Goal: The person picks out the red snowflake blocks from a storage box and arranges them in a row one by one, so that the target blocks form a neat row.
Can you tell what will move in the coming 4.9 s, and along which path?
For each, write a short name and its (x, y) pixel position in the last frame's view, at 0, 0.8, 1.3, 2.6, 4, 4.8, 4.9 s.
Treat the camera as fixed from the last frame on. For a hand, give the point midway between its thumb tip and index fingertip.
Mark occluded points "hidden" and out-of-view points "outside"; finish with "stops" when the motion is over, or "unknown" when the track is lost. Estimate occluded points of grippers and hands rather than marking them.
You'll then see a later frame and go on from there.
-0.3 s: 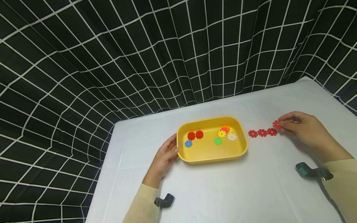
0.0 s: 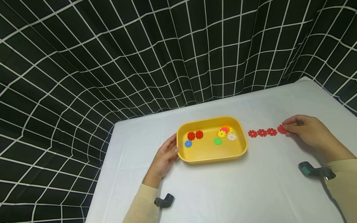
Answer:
right hand: (288, 125) (282, 127) (285, 129) (269, 114) (212, 120) (193, 125) (194, 130)

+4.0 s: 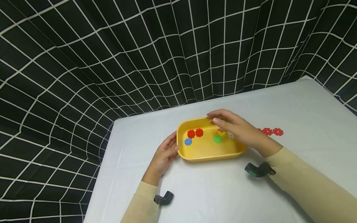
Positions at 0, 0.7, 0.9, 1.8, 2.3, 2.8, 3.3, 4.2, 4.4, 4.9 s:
red snowflake block: (199, 133) (199, 133) (199, 133) (200, 134) (203, 133) (205, 132) (205, 132) (203, 129) (205, 128) (216, 124)
right hand: (213, 119) (194, 123) (195, 128) (201, 134) (204, 133) (207, 131) (206, 136) (207, 127) (209, 127) (219, 123)

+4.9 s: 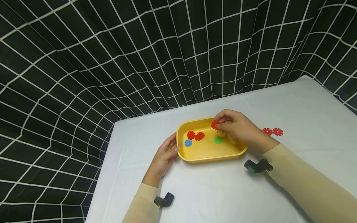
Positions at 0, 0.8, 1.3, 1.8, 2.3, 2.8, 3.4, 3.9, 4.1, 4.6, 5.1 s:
red snowflake block: (215, 125) (248, 121) (278, 122) (290, 131) (287, 131) stops
right hand: (219, 123) (253, 119) (281, 118) (296, 127) (292, 127) (293, 127) (293, 124) (280, 116) (272, 113) (250, 112) (223, 114)

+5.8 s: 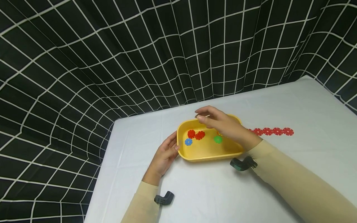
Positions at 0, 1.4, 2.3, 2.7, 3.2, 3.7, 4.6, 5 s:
red snowflake block: (201, 134) (201, 136) (204, 130) (212, 126) (230, 122) (252, 123) (294, 125) (300, 130)
right hand: (200, 116) (203, 137) (207, 129) (215, 125) (233, 121) (256, 121) (300, 120) (305, 126)

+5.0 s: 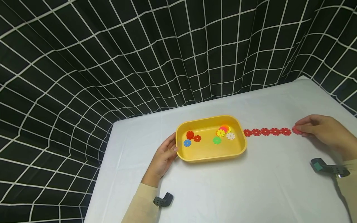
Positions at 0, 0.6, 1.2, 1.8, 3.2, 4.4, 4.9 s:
right hand: (302, 126) (300, 124) (299, 117) (275, 110) (209, 113) (196, 133) (199, 140)

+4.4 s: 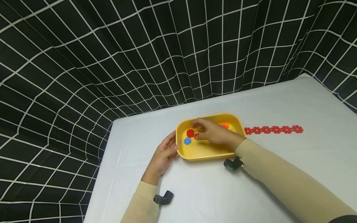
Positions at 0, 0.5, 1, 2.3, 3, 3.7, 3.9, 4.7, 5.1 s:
red snowflake block: (197, 136) (199, 138) (198, 132) (223, 127) (253, 124) (298, 119) (308, 123) (308, 128) (309, 128)
right hand: (196, 131) (200, 138) (200, 133) (228, 125) (259, 121) (304, 115) (315, 118) (315, 122) (315, 119)

